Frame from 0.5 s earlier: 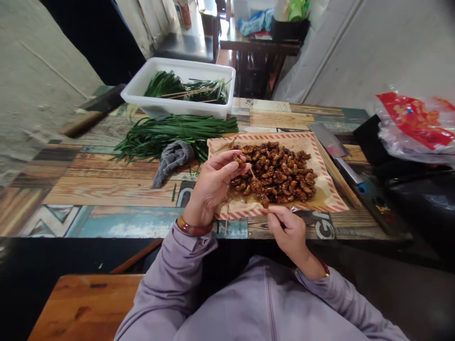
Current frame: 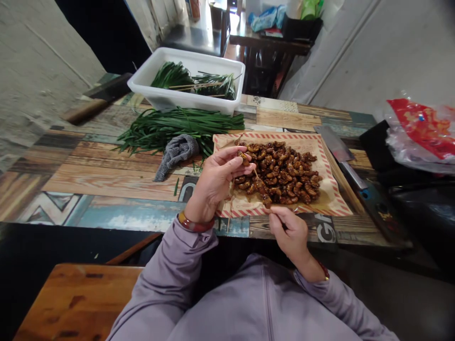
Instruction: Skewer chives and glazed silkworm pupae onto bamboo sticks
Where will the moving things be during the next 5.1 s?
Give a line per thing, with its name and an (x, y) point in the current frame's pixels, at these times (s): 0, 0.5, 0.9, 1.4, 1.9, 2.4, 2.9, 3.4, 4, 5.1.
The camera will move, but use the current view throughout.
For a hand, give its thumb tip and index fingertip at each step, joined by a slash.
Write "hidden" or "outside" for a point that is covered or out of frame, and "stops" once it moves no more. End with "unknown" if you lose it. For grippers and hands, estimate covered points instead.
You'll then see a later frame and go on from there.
glazed silkworm pupa: (245, 158) (245, 159) (244, 159) (240, 159) (241, 160) (241, 160) (240, 160) (242, 161) (247, 166) (248, 170)
left hand: (247, 159)/(245, 151) (245, 160)/(245, 152) (244, 159)/(244, 153) (243, 158)/(241, 153) (244, 159)/(242, 154) (244, 159)/(243, 154) (245, 159)/(243, 154) (246, 159)/(243, 154) (250, 163)/(248, 157) (251, 164)/(254, 161)

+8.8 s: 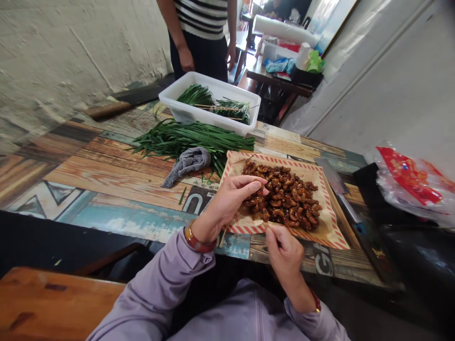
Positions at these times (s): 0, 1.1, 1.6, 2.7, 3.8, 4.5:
bamboo skewer threaded with pupae: (266, 217) (266, 216) (271, 222) (287, 228) (291, 231) (284, 233)
glazed silkworm pupa: (261, 189) (260, 189) (261, 202) (291, 213) (294, 223) hidden
left hand: (265, 183)/(268, 184) (264, 184)/(268, 182) (259, 196)/(264, 190) (298, 204)/(295, 201) (303, 221)/(288, 207) (309, 220)/(292, 200)
right hand: (269, 229)/(263, 230) (269, 228)/(263, 229) (272, 239)/(265, 236) (284, 241)/(273, 236) (288, 238)/(277, 233) (284, 240)/(272, 232)

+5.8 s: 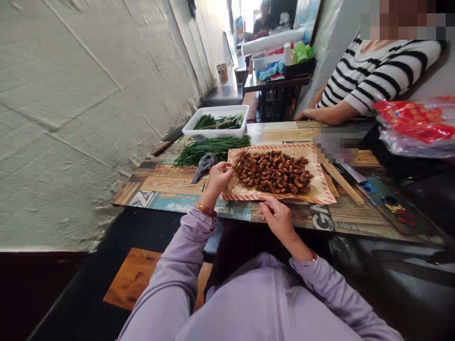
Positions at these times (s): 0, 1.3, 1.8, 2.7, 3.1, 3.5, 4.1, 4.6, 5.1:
bundle of bamboo skewers: (341, 181) (341, 181) (341, 181) (344, 158) (313, 177) (300, 186) (290, 188) (302, 192) (338, 166)
single bamboo skewer: hidden hidden hidden hidden hidden hidden (289, 184) (288, 184) (279, 185)
left hand: (233, 171)/(234, 167) (238, 171)/(236, 165) (267, 183)/(262, 176) (293, 173)/(288, 164) (295, 166)/(286, 153) (284, 168)/(273, 154) (279, 168)/(268, 154) (266, 162)/(254, 151) (240, 163)/(227, 154)
right hand: (261, 204)/(257, 200) (262, 205)/(255, 200) (331, 193)/(322, 188) (348, 170)/(344, 164) (315, 197)/(313, 191) (305, 205)/(304, 201) (304, 204)/(301, 199) (314, 209)/(310, 202) (344, 181)/(342, 166)

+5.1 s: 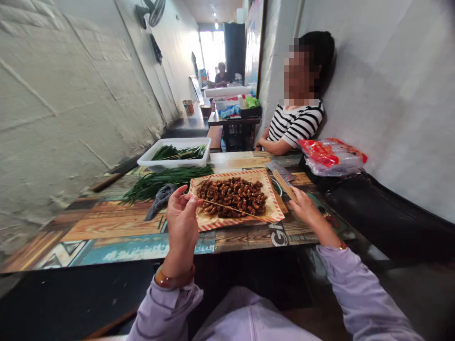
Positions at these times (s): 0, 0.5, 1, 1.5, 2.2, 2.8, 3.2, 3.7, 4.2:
bundle of bamboo skewers: (286, 188) (292, 201) stops
single bamboo skewer: (236, 210) (230, 209) (243, 229) (254, 234) (254, 230) (251, 231) (252, 232) (251, 232) (247, 231)
left hand: (199, 194)/(187, 186) (202, 197)/(190, 188) (219, 205)/(213, 194) (215, 210)/(216, 211) (212, 204)/(212, 205) (223, 197)/(224, 192) (220, 198)/(219, 193) (218, 200)/(215, 195) (222, 201)/(221, 199)
right hand: (291, 199)/(288, 187) (277, 203)/(271, 194) (242, 228)/(235, 222) (250, 225)/(246, 222) (248, 222)/(242, 220) (247, 223)/(242, 221) (248, 225)/(243, 222) (248, 226)/(245, 222) (242, 224)/(234, 221)

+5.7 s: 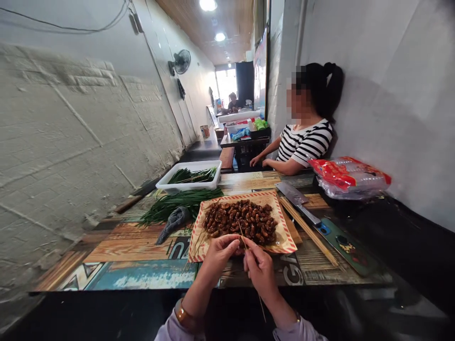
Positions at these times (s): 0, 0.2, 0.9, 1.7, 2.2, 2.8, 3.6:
glazed silkworm pupa: (240, 245) (241, 245) (236, 247) (229, 233) (228, 236) stops
left hand: (244, 240)/(244, 240) (243, 241)/(243, 239) (235, 243)/(234, 241) (228, 225)/(225, 230) (229, 228)/(225, 232) stops
right hand: (247, 249)/(239, 240) (247, 250)/(240, 240) (248, 254)/(241, 243) (249, 261)/(240, 248) (248, 262)/(239, 251) (247, 262)/(238, 252) (246, 263)/(237, 255)

